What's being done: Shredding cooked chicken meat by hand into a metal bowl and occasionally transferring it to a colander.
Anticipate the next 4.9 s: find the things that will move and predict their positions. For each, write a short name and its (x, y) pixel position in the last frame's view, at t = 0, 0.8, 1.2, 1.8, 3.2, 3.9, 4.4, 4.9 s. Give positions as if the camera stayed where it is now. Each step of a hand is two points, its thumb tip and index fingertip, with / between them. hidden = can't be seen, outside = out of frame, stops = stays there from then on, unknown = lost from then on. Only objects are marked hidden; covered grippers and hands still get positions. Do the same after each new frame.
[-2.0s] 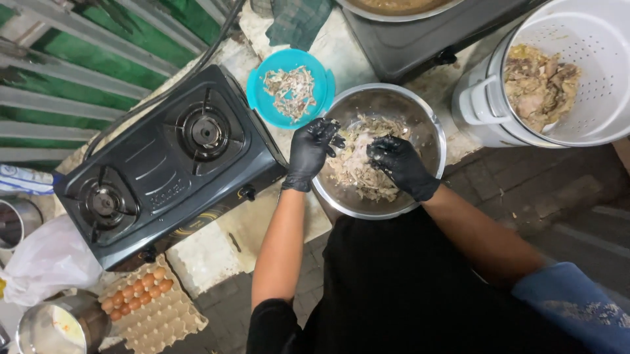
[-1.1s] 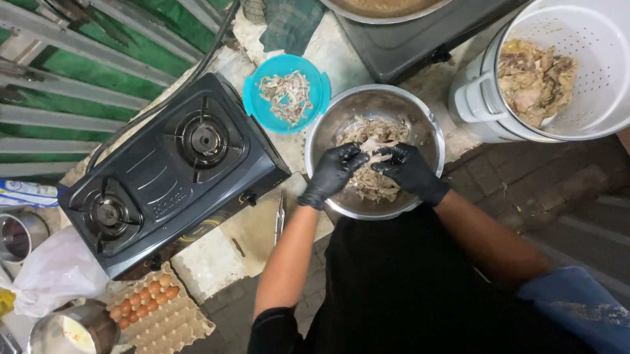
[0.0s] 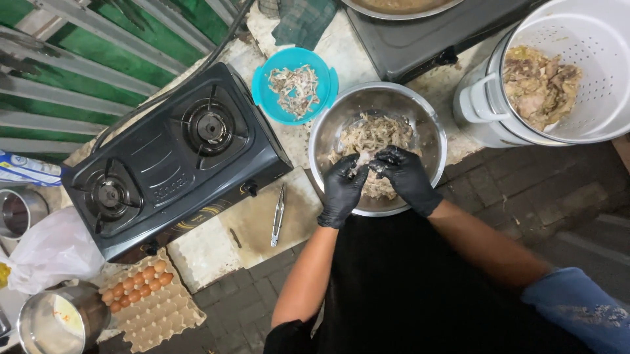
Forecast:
large cooked chicken piece: hidden hidden hidden (545, 97) (416, 148) (377, 173) (375, 169) (379, 175)
left hand: (366, 166)/(358, 157) (358, 166)/(353, 158) (351, 162)/(351, 160) (318, 124)/(298, 107) (388, 166)/(389, 159) (362, 180)/(361, 172) (355, 181)/(350, 174) (373, 183)/(370, 177)
right hand: (372, 159)/(375, 153) (391, 180)/(394, 164) (401, 158)/(393, 143) (562, 73)/(569, 59) (421, 147)/(425, 120) (387, 177)/(385, 165) (389, 180)/(393, 155) (375, 174)/(374, 162)

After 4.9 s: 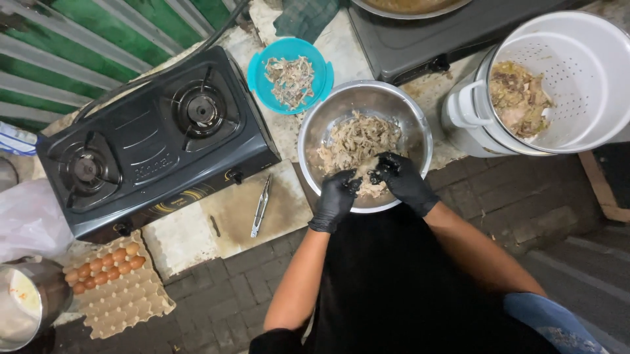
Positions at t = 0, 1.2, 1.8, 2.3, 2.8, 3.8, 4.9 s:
large cooked chicken piece: (366, 168) (359, 153) (359, 158) (355, 151) (353, 151) (352, 148) hidden
left hand: (359, 176)/(357, 170) (343, 153)/(340, 153) (352, 161)/(351, 160) (359, 152)/(358, 143) (354, 151)/(351, 145) (357, 147)/(348, 149) (347, 150)/(340, 144)
right hand: (362, 165)/(362, 155) (375, 161)/(375, 146) (363, 144)/(358, 135) (365, 142)/(364, 145) (361, 143)/(358, 137) (357, 148)/(359, 141) (364, 154)/(362, 153)

